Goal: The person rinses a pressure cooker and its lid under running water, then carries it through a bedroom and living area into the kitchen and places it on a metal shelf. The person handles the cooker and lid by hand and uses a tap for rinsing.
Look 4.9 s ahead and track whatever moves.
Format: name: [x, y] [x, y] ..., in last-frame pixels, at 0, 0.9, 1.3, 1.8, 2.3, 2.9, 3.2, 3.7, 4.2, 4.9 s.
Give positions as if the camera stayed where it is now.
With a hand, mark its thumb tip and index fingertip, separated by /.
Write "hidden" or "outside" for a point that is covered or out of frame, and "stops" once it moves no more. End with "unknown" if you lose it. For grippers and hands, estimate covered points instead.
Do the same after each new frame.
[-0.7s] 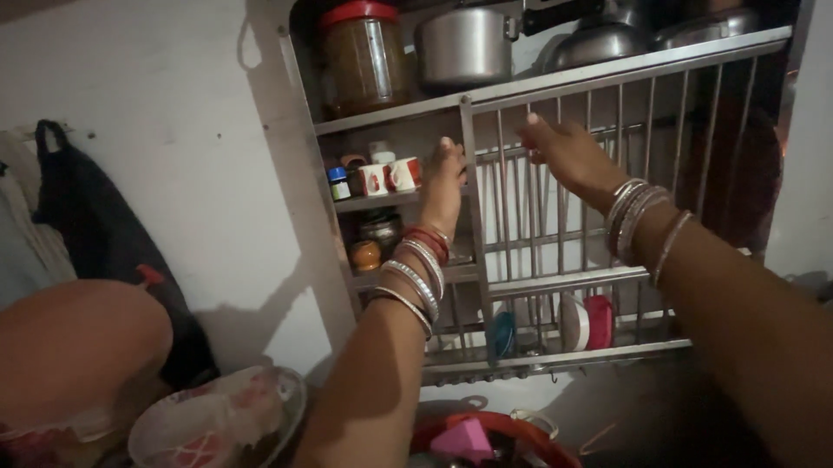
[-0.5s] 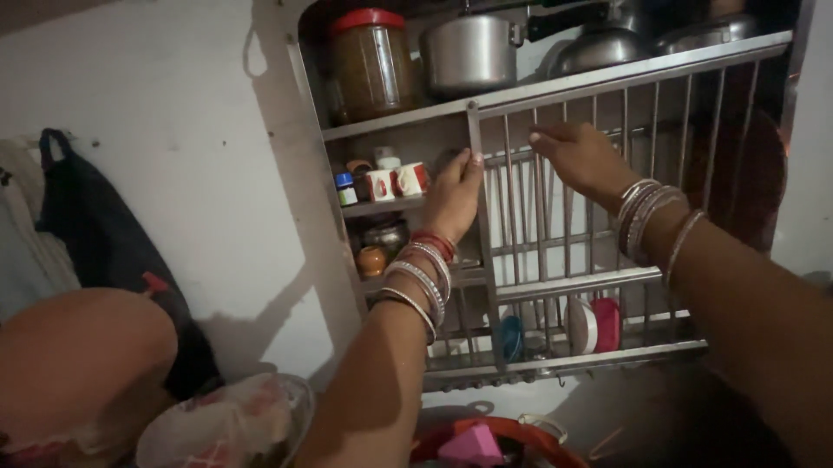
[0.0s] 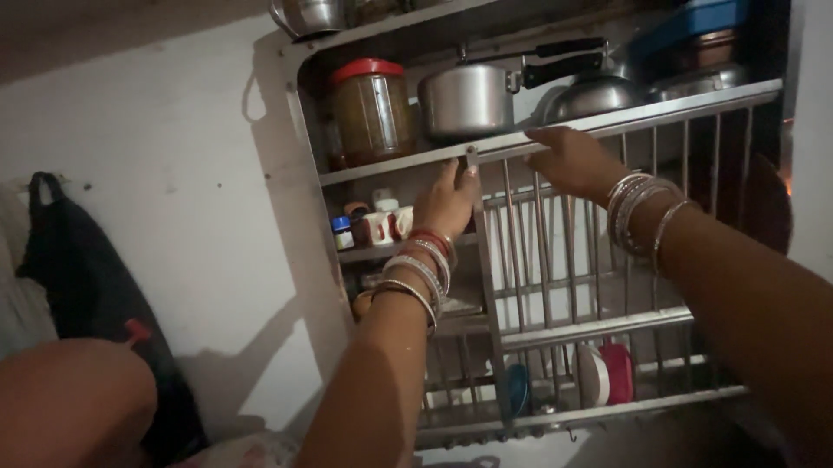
steel pressure cooker with lid and black handle: [466, 101] [469, 102] [469, 101] [476, 101] [486, 97] [476, 99] [477, 99] [478, 98] stops
left hand: [473, 170]/[454, 159] [473, 127]/[439, 116] [465, 126]/[426, 117] [471, 136]/[436, 117] [472, 138]/[445, 112] [470, 141]/[442, 112] [470, 140]/[443, 112] [469, 140]/[444, 113] [470, 140]/[465, 104] [425, 129]/[447, 115]
right hand: [525, 158]/[530, 137] [568, 95]/[615, 33] [577, 75]/[613, 23] [599, 56]/[607, 30] [614, 60]/[627, 35] [610, 70]/[631, 44] [600, 73]/[626, 45] [579, 83]/[600, 48] [547, 132]/[522, 93] [621, 82]/[553, 94]

